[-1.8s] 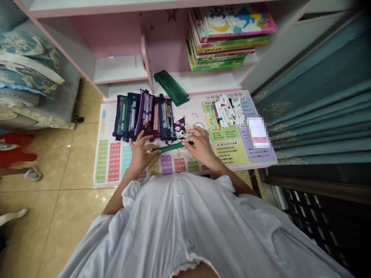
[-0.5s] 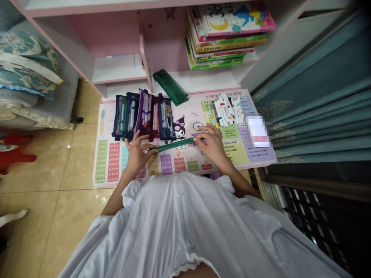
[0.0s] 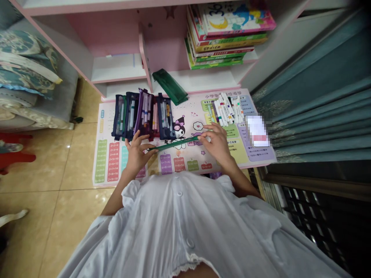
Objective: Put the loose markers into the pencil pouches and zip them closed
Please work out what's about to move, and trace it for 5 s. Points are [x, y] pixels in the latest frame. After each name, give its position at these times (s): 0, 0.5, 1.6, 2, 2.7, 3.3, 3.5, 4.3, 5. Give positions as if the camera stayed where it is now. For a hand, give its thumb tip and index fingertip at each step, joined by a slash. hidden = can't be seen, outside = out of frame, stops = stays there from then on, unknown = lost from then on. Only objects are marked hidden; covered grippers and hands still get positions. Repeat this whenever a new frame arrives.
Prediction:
green mesh pencil pouch: [177, 143] [177, 142] [182, 135] [180, 138] [178, 139] stops
left hand: [155, 149]/[154, 149] [155, 149]/[154, 149] [165, 151]/[163, 153] [178, 154]/[171, 153] [172, 139]/[169, 144] stops
right hand: [199, 137]/[199, 140] [204, 135]/[205, 139] [187, 136]/[187, 142] [185, 139]/[185, 143] [198, 123]/[199, 125] [209, 119]/[210, 119] [203, 122]/[203, 125] [180, 138]/[181, 139] [212, 124]/[214, 124]

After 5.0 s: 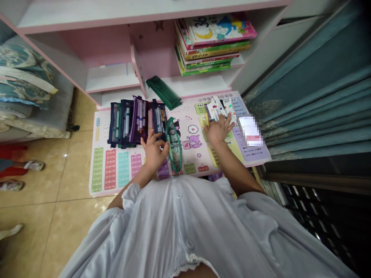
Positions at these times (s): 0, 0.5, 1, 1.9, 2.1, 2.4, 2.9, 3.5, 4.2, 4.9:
yellow marker: [207, 117] [176, 135] [171, 145] stops
purple marker: [208, 116] [208, 116] [208, 116] [208, 116] [202, 113] [188, 113] stops
white marker with olive band: hidden hidden hidden hidden hidden [207, 113] [203, 115] [172, 142] stops
right hand: [207, 127]/[209, 127] [179, 144]/[180, 148] [170, 148]/[173, 150] [215, 121]/[216, 121] [213, 122]/[214, 123] [211, 122]/[214, 123] [204, 126]/[204, 129] [172, 151]/[175, 152] [187, 120]/[190, 120] [189, 133]/[189, 138]

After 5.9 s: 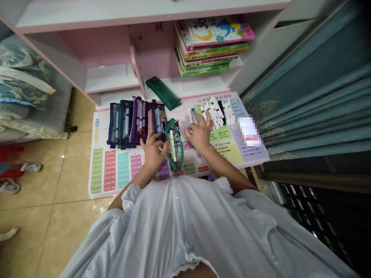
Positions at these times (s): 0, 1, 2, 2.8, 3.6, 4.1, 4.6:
purple marker: [188, 122] [182, 133] [173, 144] hidden hidden hidden hidden
white marker with green cap: [194, 117] [194, 117] [194, 117] [193, 118] [173, 142] stops
right hand: [186, 129]/[188, 132] [186, 145]/[188, 150] [190, 125]/[190, 127] [195, 127]/[195, 131] [176, 149]/[178, 153] [178, 140]/[181, 144] [206, 123]/[207, 122]

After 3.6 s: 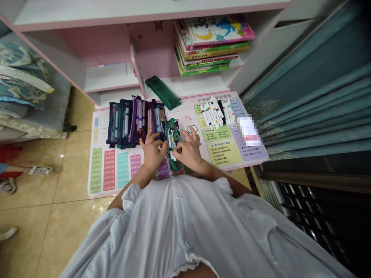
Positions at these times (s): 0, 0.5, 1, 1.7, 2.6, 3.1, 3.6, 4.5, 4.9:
white marker with teal tip: hidden [205, 116] [205, 114] [196, 120] [172, 147] [172, 145] [172, 145] hidden hidden
white marker with magenta band: hidden hidden hidden hidden hidden [207, 113] [208, 114] [173, 143] [172, 143]
right hand: [175, 149]/[177, 152] [177, 140]/[181, 144] [205, 123]/[207, 121] [198, 129]/[199, 132] [175, 144]/[179, 146] [206, 126]/[208, 124] [208, 124]/[209, 124] [177, 147]/[178, 150] [172, 147]/[175, 149]

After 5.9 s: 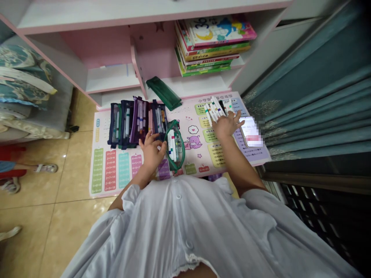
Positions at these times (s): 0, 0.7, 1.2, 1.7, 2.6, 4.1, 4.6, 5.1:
green mesh pencil pouch: [175, 146] [175, 146] [174, 146] [174, 146] [174, 148] [163, 149] stops
white marker with orange band: [221, 114] [193, 122] [178, 145] [172, 145] hidden hidden hidden hidden
left hand: [164, 143]/[164, 149] [164, 143]/[163, 149] [164, 142]/[164, 148] [162, 142]/[163, 144] [166, 165]/[162, 154] [190, 146]/[186, 145] [184, 143]/[185, 145] [182, 144]/[183, 147]
right hand: [216, 121]/[217, 121] [200, 136]/[201, 138] [181, 151]/[184, 154] [185, 134]/[179, 129] [191, 134]/[192, 135] [190, 143]/[190, 144] stops

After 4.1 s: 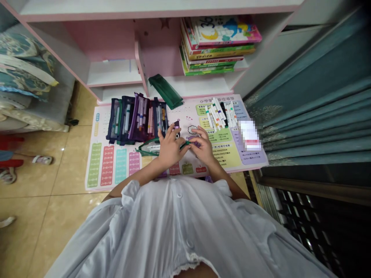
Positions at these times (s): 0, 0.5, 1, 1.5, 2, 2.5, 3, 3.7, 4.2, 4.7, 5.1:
green mesh pencil pouch: [161, 148] [161, 148] [160, 148] [160, 148] [161, 147] [162, 148] [163, 147] [166, 147] [168, 147] stops
left hand: [188, 145]/[185, 145] [183, 142]/[184, 144] [181, 143]/[182, 146] [180, 144]/[180, 147] [178, 144]/[177, 147] [175, 144]/[175, 148] [173, 144]/[173, 148] [168, 144]/[168, 148] [165, 144]/[165, 148] [162, 144]/[161, 148] [160, 144]/[159, 148]

